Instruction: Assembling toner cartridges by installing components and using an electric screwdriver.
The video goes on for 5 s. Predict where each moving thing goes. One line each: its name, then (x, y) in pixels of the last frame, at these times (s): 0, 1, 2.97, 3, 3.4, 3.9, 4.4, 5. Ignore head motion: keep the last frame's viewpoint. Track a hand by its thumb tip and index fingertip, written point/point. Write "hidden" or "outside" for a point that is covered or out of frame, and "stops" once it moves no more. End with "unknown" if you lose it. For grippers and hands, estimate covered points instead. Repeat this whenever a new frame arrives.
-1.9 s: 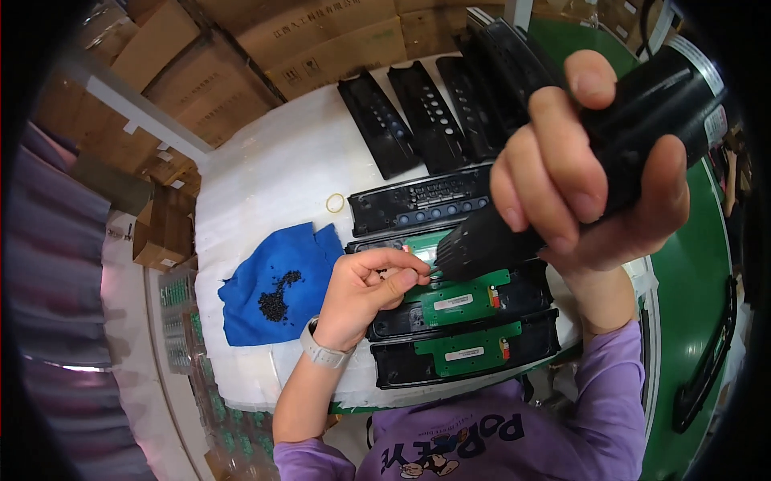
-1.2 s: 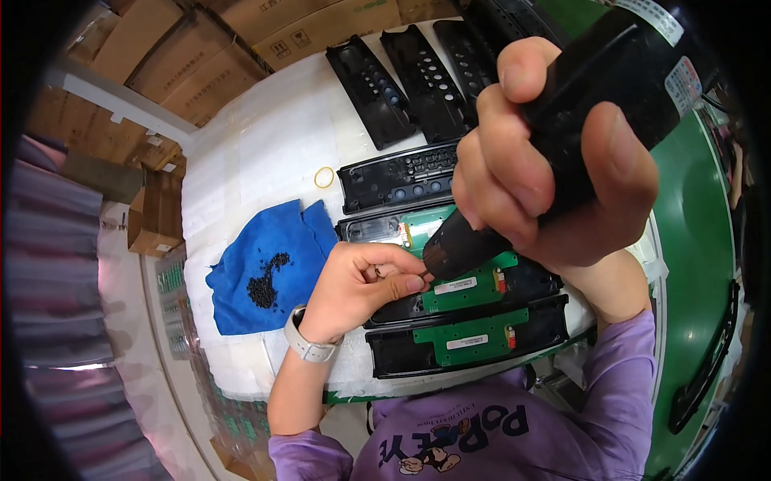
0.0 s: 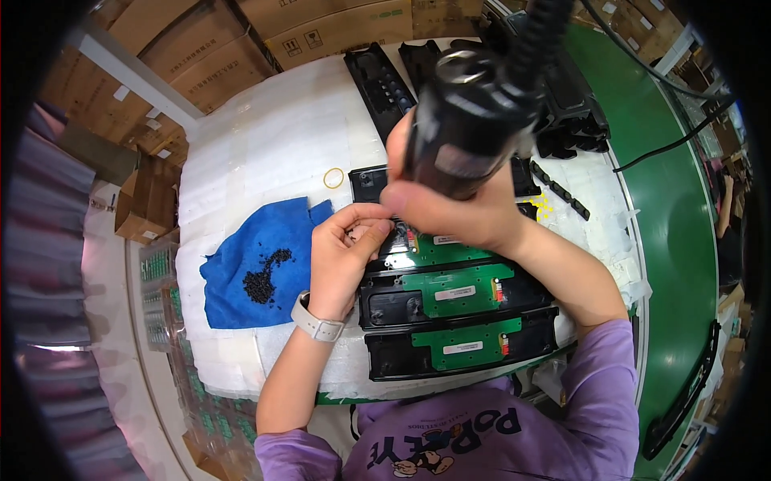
black electric screwdriver: (458, 138) (561, 139) (581, 150) (578, 150) (565, 148) (503, 172) (478, 204) (582, 159)
left hand: (386, 225)/(388, 212) (398, 241)/(405, 226) (413, 240)/(407, 244) (415, 241)/(408, 244) (412, 237)/(415, 243) (359, 214)/(371, 206) (360, 207)/(374, 215) (407, 240)/(406, 240)
right hand: (388, 207)/(396, 169) (589, 92)/(539, 75) (617, 106)/(577, 74) (615, 107)/(574, 76) (602, 110)/(540, 78) (425, 237)/(432, 196) (419, 270)/(418, 228) (616, 128)/(575, 96)

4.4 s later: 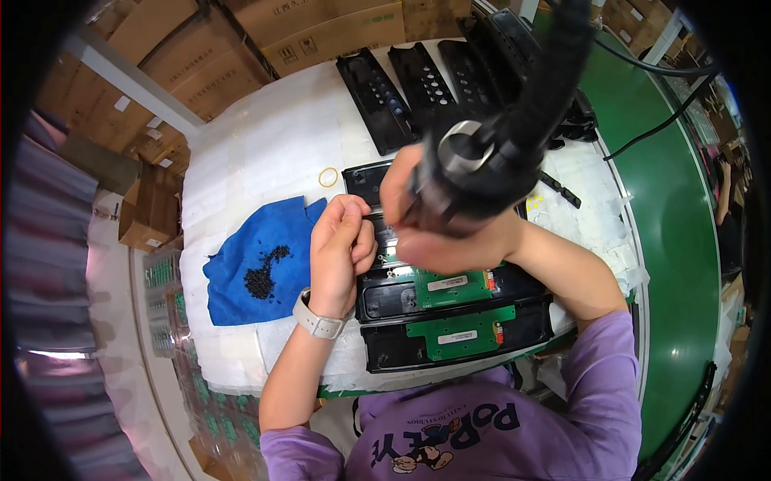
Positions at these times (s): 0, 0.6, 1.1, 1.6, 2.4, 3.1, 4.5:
black electric screwdriver: (455, 186) (546, 133) (542, 140) (522, 149) (472, 233) (557, 145) (543, 224)
left hand: (352, 201)/(365, 208) (396, 229)/(396, 230) (391, 230)/(395, 232) (344, 198)/(368, 198) (372, 207)/(379, 210) (406, 240)/(404, 242) (424, 256)/(425, 242)
right hand: (402, 251)/(399, 211) (577, 100)/(533, 74) (577, 90)/(536, 70) (469, 197)/(451, 155) (406, 291)/(415, 267) (603, 108)/(553, 78) (475, 262)/(492, 224)

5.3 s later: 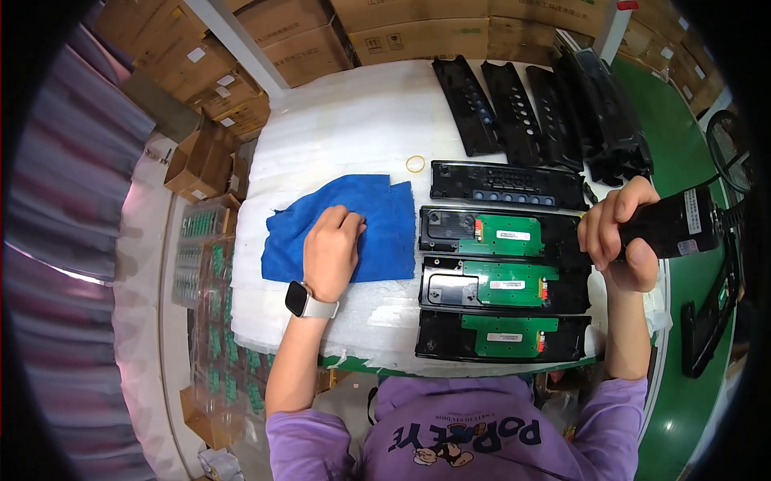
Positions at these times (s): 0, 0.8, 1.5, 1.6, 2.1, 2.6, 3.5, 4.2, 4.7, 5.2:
black electric screwdriver: (657, 228) (676, 190) (646, 181) (643, 181) (612, 153) (594, 156) (632, 174) (607, 179) (594, 188) (648, 191)
left hand: (360, 228)/(359, 219) (477, 197)/(484, 205) (498, 252)/(496, 241) (497, 250)/(497, 241) (435, 194)/(450, 194) (449, 193)/(461, 201) (493, 245)/(493, 238) (440, 196)/(451, 192) (447, 194)/(457, 203) (487, 238)/(492, 227)
right hand: (637, 250)/(623, 209) (713, 206)/(676, 154) (671, 177)/(625, 143) (668, 159)/(631, 130) (577, 158)/(572, 145) (551, 168)/(558, 161) (647, 148)/(616, 130) (559, 195)/(563, 175) (539, 212)/(551, 192) (672, 173)/(649, 149)

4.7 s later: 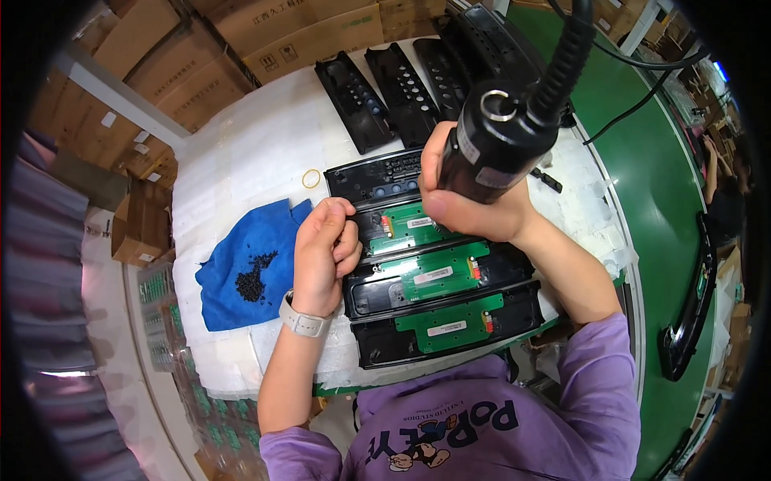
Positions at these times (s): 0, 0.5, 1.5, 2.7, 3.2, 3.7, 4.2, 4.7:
black electric screwdriver: (484, 154) (547, 139) (540, 154) (587, 185) (577, 183) (574, 185) (574, 173) (568, 154)
handful of small black screws: hidden hidden hidden (385, 238) (391, 260) (392, 261) (386, 257) hidden
left hand: (340, 204)/(353, 210) (391, 237)/(395, 224) (366, 215)/(382, 210) (400, 238)/(408, 232) (423, 265)/(425, 254) (425, 271)/(425, 260) (418, 250)/(422, 240) (335, 207)/(349, 198)
right hand: (421, 202)/(433, 174) (577, 107)/(535, 87) (491, 185)/(485, 168) (625, 182)/(584, 142) (615, 163)/(575, 136) (611, 157)/(573, 133) (602, 133)/(573, 121) (532, 172)/(521, 147)

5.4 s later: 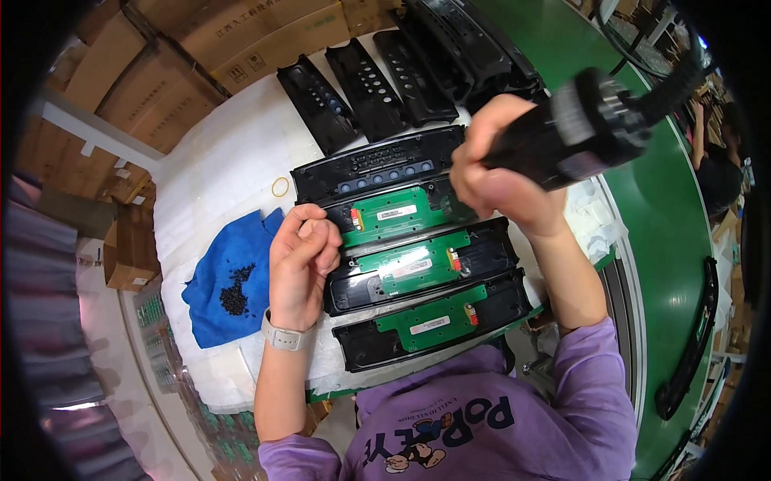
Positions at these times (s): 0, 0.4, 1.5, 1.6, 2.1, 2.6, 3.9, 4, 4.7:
black electric screwdriver: (542, 147) (558, 160) (570, 144) (563, 142) (530, 156) (561, 169) (517, 170) (516, 170) (336, 162)
left hand: (323, 222)/(329, 212) (387, 252)/(393, 249) (352, 233)/(372, 228) (346, 229)/(364, 222) (352, 231)/(366, 237) (383, 246)/(381, 249) (422, 309)/(413, 304) (423, 310)/(413, 304) (274, 223)/(268, 203)
right hand: (480, 174)/(481, 148) (604, 145)/(550, 114) (561, 154)/(519, 126) (528, 163)/(505, 135) (473, 202)/(478, 173) (495, 212)/(490, 169) (514, 129)/(480, 139) (512, 130)/(480, 143) (283, 222)/(282, 187)

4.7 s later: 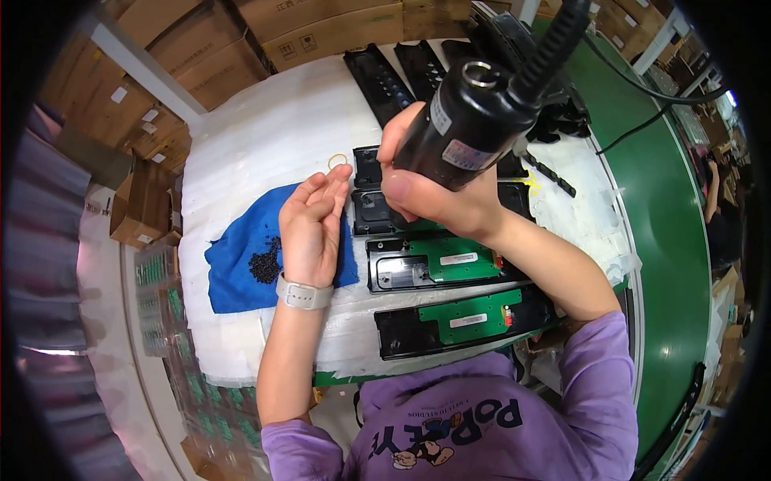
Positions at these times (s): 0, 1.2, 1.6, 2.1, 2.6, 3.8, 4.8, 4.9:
black electric screwdriver: (452, 142) (565, 119) (580, 120) (576, 124) (530, 129) (552, 134) (535, 138) (521, 146)
left hand: (331, 196)/(328, 175) (383, 205)/(387, 201) (401, 211)/(411, 211) (413, 226)/(416, 220) (404, 208)/(409, 204) (402, 211)/(405, 198) (375, 193)/(386, 188) (372, 194)/(382, 191)
right hand: (386, 185)/(389, 152) (602, 118)/(530, 83) (615, 107)/(549, 71) (604, 101)/(543, 72) (502, 125)/(477, 119) (534, 140)/(492, 121) (495, 164)/(477, 143) (475, 179)/(466, 156)

